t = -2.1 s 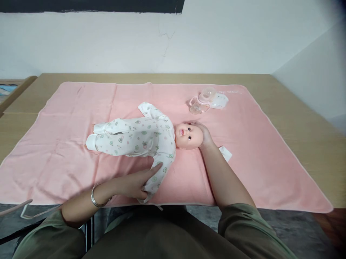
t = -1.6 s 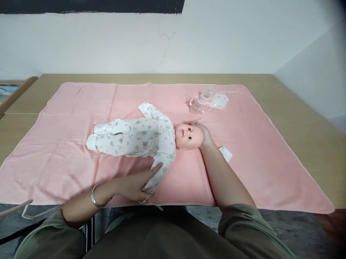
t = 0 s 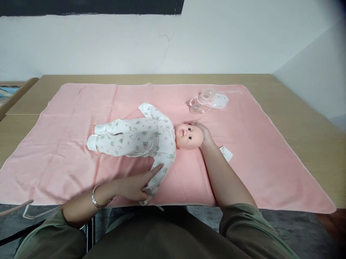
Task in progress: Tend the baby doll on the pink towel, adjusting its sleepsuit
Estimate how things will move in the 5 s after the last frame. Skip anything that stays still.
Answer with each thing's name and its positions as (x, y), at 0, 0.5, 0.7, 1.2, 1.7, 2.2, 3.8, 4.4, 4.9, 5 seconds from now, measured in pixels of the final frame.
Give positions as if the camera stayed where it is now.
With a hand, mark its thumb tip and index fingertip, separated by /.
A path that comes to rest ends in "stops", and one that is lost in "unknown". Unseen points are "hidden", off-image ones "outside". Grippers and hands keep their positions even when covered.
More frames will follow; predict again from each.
left hand: (144, 199)/(160, 165) (144, 200)/(160, 164) (145, 200)/(160, 165) (143, 198)/(160, 165) (144, 197)/(161, 164) (155, 186)/(158, 156) (145, 164)/(148, 165) (146, 165)/(148, 169) (148, 166)/(137, 176) (148, 168)/(137, 178)

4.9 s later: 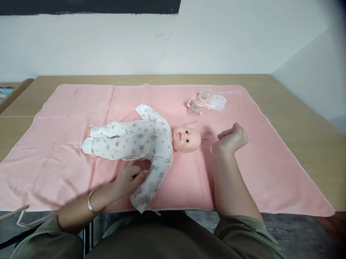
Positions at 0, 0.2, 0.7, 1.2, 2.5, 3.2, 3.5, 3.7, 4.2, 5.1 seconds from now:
left hand: (145, 170)/(134, 181) (145, 173)/(133, 183) (145, 174)/(133, 185) (145, 179)/(136, 189) (145, 181)/(152, 178) (144, 178)/(153, 171) (144, 178)/(152, 174) (145, 178)/(151, 174) (150, 175)/(152, 167) (150, 191)/(151, 165)
right hand: (233, 123)/(231, 134) (234, 128)/(236, 136) (254, 123)/(241, 138) (193, 165)/(182, 162) (147, 177)/(142, 173) (208, 133)/(205, 128) (204, 126)/(202, 124) (195, 128)/(192, 126) (188, 129)/(184, 128) (187, 122)/(178, 125)

